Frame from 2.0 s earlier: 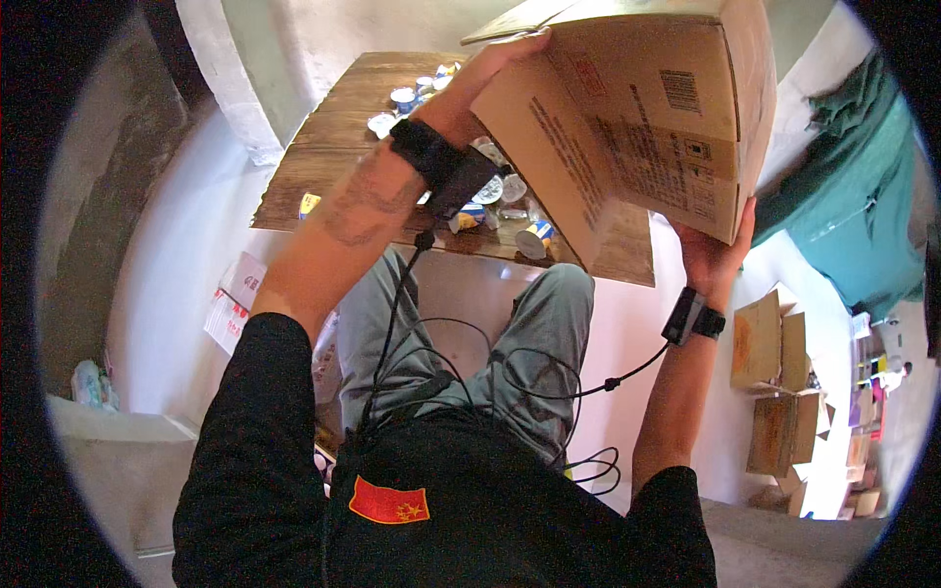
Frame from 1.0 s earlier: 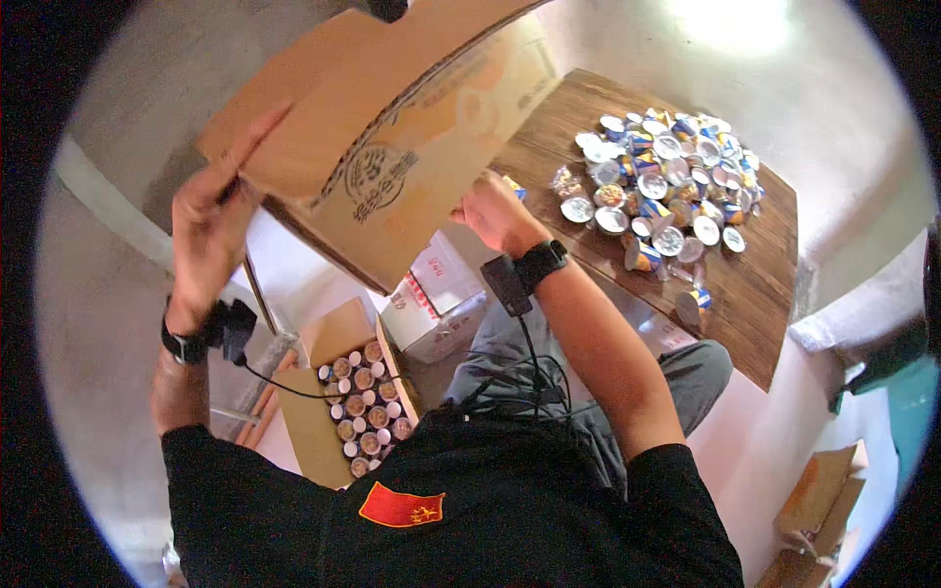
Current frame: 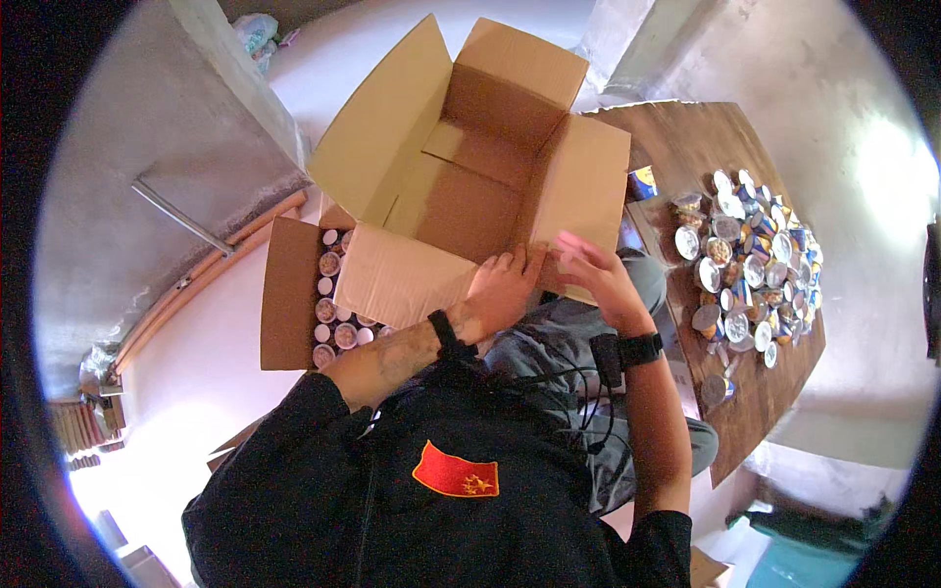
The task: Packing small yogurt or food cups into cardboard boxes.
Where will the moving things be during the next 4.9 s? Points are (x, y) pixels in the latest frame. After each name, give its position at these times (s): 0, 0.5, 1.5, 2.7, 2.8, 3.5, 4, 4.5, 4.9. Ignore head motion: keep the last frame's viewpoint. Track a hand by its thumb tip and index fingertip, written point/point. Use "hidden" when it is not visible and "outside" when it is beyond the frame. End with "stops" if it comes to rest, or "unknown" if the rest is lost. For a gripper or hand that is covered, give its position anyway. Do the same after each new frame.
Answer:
large open cardboard box: (463, 184) (470, 170) (473, 159) (502, 154) (515, 155) stops
blue and yellow yogurt cup: (641, 184) (641, 184) (640, 185) (698, 328) (694, 332) (708, 324) stops
blue and yellow yogurt cup: (718, 390) (718, 390) (718, 390) (718, 390) (718, 390) (718, 390) (736, 402) (717, 374) (716, 373)
left hand: (523, 286)/(539, 244) (521, 259)/(534, 213) (526, 272)/(526, 240) (558, 244)/(559, 220) (559, 238)/(564, 214) (684, 332)/(697, 291) (672, 316)/(682, 279) (675, 351)/(683, 340) (696, 371)/(696, 357)
right hand: (566, 256)/(561, 238) (625, 245)/(617, 231) (639, 193)/(643, 166) (685, 329)/(696, 328) (679, 335)/(692, 335) (695, 358)/(715, 342) (721, 398)/(734, 391) (729, 373)/(724, 373) (746, 354)/(749, 352)

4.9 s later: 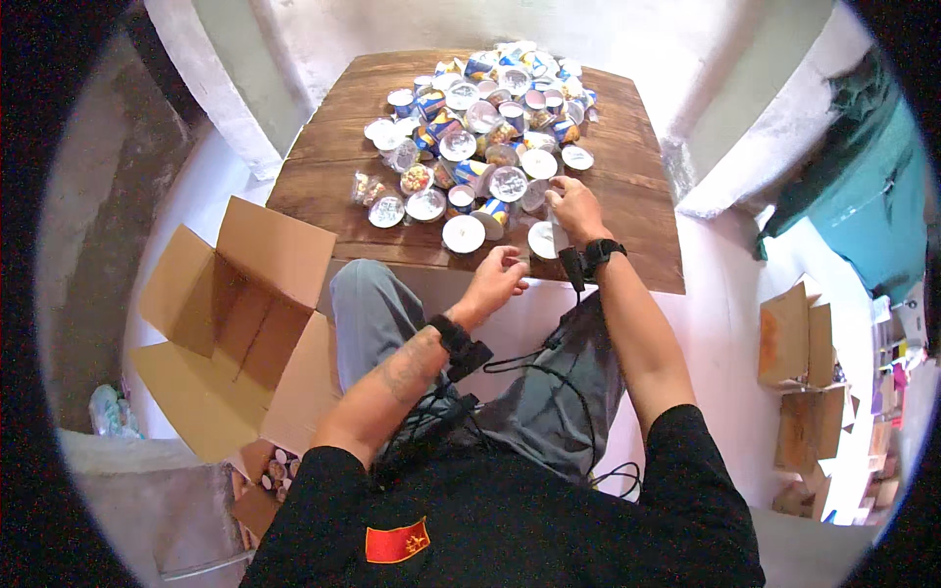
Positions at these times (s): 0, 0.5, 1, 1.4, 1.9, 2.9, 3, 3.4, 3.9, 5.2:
clear dome lid with cereal: (534, 196) (534, 196) (534, 196) (539, 199) (552, 201) (537, 234) (536, 234) (535, 233) (545, 244) (552, 217)
small clear-wrapped spoon: (563, 208) (567, 204) (553, 225) (535, 235) (534, 234) hidden hidden hidden hidden hidden
left hand: (524, 264)/(518, 252) (545, 248)/(544, 233) (542, 228)/(544, 221) (529, 231)/(531, 224) (526, 229)/(528, 224) (520, 227)/(535, 227) (520, 227)/(535, 227) (520, 228)/(537, 225) (527, 226)/(540, 235) (547, 236)/(522, 213)
right hand: (551, 192)/(556, 184) (558, 210)/(565, 201) (566, 220)/(567, 217) (548, 204)/(544, 206) (566, 200)/(563, 194) (560, 234)/(551, 227) (558, 234)/(549, 229) (556, 231)/(545, 229) (567, 224)/(542, 239) (584, 201)/(542, 205)

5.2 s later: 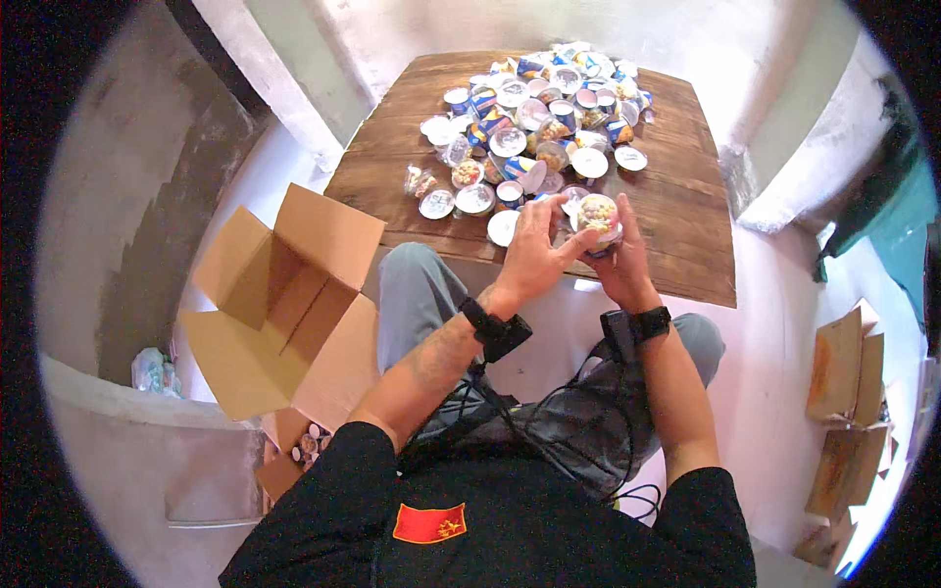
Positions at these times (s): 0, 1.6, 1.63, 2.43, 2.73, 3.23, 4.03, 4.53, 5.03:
blue and yellow yogurt cup: (597, 235) (612, 239) (612, 237) (585, 229) (529, 227) (234, 256) (290, 286) (316, 262) (304, 271)
clear dome lid with cereal: (597, 215) (617, 209) (618, 207) (595, 205) (528, 213) (223, 244) (281, 279) (312, 258) (300, 266)
left hand: (589, 233)/(565, 209) (602, 265)/(575, 198) (598, 263)/(574, 198) (596, 255)/(567, 185) (571, 232)/(530, 184) (274, 214)/(274, 211) (305, 271)/(304, 274) (325, 267)/(319, 264) (327, 326)/(317, 325)
right hand: (628, 199)/(587, 202) (631, 198)/(580, 200) (631, 199)/(581, 200) (618, 194)/(581, 183) (577, 205)/(552, 182) (364, 284)/(360, 268) (363, 345)/(365, 338) (375, 351)/(362, 343) (372, 347)/(365, 341)

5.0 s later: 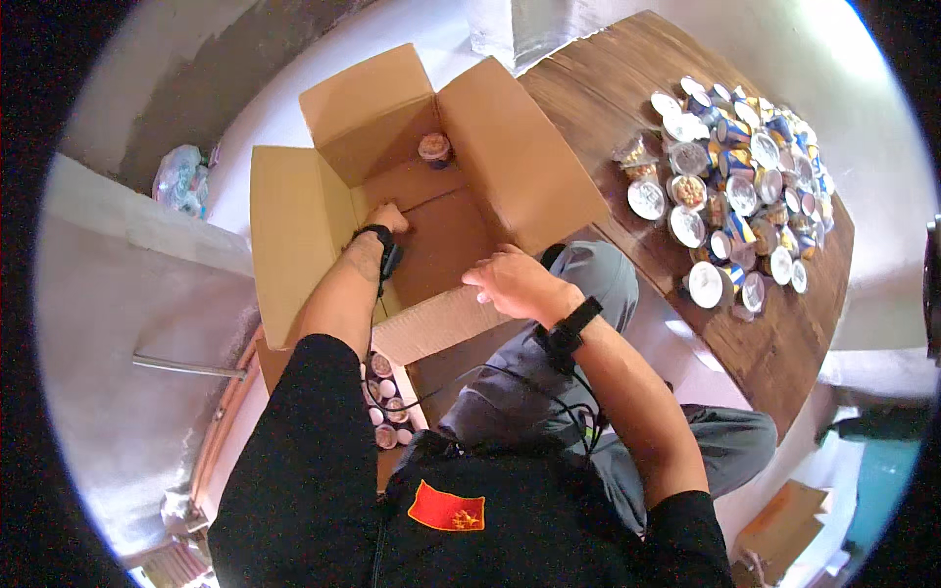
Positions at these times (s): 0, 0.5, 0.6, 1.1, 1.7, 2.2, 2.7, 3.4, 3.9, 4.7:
large open cardboard box: (412, 203) (412, 203) (412, 203) (412, 203) (412, 203) (412, 203) (412, 203) (415, 216) (412, 233) (398, 214)
cardboard box filled with cups: (376, 400) (376, 400) (376, 400) (376, 400) (376, 400) (376, 400) (376, 400) (329, 400) (335, 385) (344, 396)
left hand: (409, 219)/(396, 211) (393, 225)/(385, 211) (385, 229)/(373, 216) (357, 223)/(340, 212) (397, 232)/(370, 210) (419, 235)/(417, 233) (324, 125)/(321, 104) (426, 358)/(396, 336) (376, 366)/(375, 352) (530, 312)/(540, 308)
right hand: (484, 298)/(478, 287) (441, 328)/(437, 312) (438, 328)/(435, 311) (453, 338)/(442, 322) (474, 332)/(465, 305) (695, 294)/(684, 285) (561, 263)/(558, 253) (559, 250)/(549, 232) (522, 245)/(525, 252) (616, 259)/(615, 268)

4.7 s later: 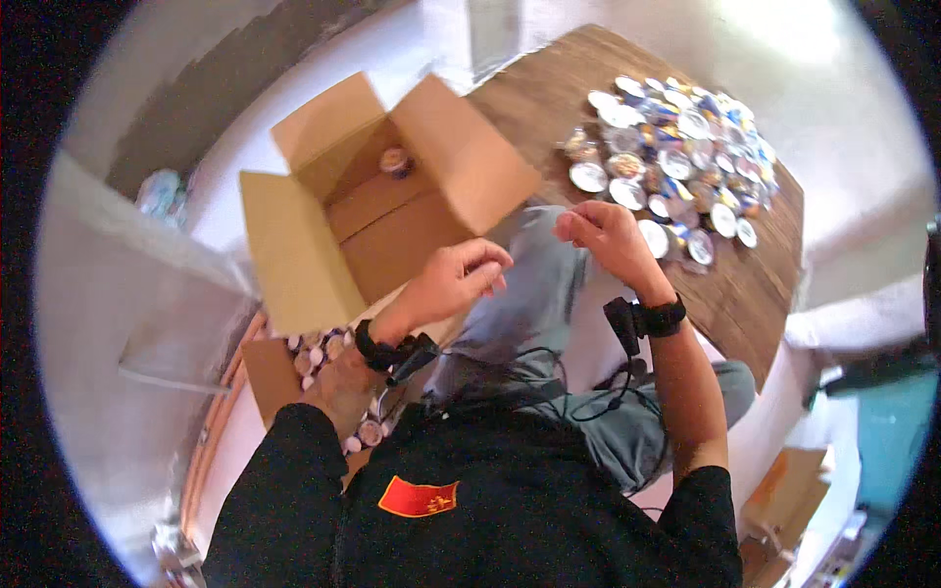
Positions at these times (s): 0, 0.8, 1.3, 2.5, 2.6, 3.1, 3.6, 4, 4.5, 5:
blue and yellow yogurt cup: (651, 238) (651, 238) (659, 251) (672, 263) (672, 262) (674, 262) (673, 263) (676, 266) (682, 270) (683, 273)
clear dome lid with cereal: (700, 247) (700, 247) (700, 247) (700, 247) (700, 247) (700, 243) (707, 241) (699, 254) (696, 262) (688, 266)
small clear-wrapped spoon: (696, 267) (696, 267) (700, 279) (707, 259) (696, 256) (673, 262) (673, 262) hidden hidden hidden
left hand: (497, 267)/(506, 266) (642, 209)/(636, 208) (652, 250)/(642, 238) (660, 254)/(664, 254) (661, 252)/(665, 253) (668, 254)/(670, 252) (666, 253)/(669, 252) (667, 251)/(671, 253) (670, 253)/(677, 257) (670, 251)/(678, 259)
right hand: (565, 216)/(568, 229) (710, 264)/(713, 263) (700, 277)/(697, 266) (708, 265)/(705, 262) (700, 264)/(696, 261) (714, 249)/(721, 251) (725, 244)/(719, 243) (719, 263)/(711, 258) (712, 274)/(707, 262) (703, 276)/(701, 263)

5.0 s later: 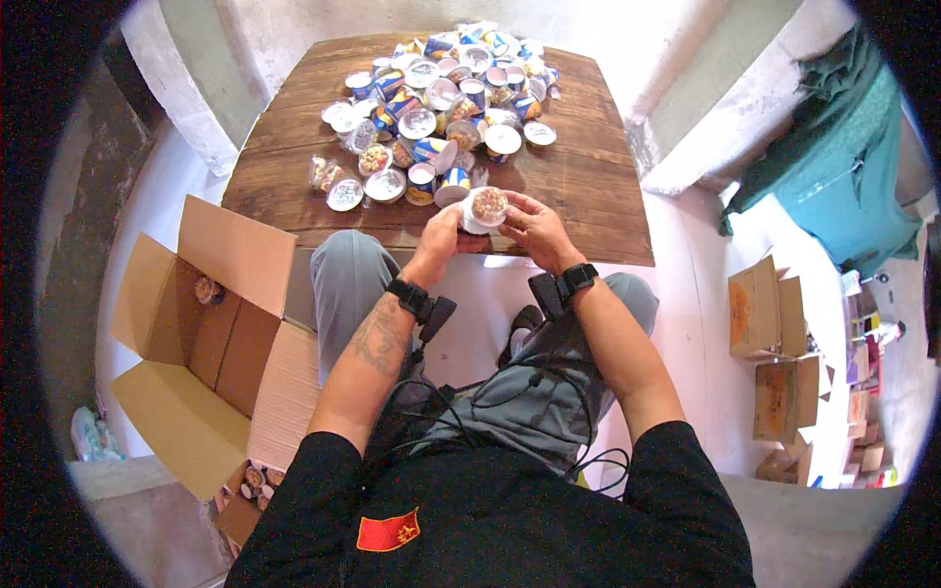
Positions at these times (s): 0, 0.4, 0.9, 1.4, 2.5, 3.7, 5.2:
blue and yellow yogurt cup: (478, 219) (478, 220) (477, 221) (477, 221) (514, 220) (507, 222) (501, 218)
clear dome lid with cereal: (488, 206) (483, 208) (479, 211) (477, 212) (516, 206) (509, 194) (499, 190)
left hand: (460, 206)/(477, 206) (458, 205)/(478, 206) (460, 204)/(480, 205) (459, 206)/(476, 203) (488, 208)/(499, 210) (521, 249)/(492, 172) (493, 235)/(490, 191)
right hand: (508, 205)/(500, 194) (502, 207)/(495, 196) (495, 208)/(487, 206) (497, 203)/(481, 213) (520, 197)/(496, 201) (524, 187)/(488, 198) (522, 183)/(489, 190)

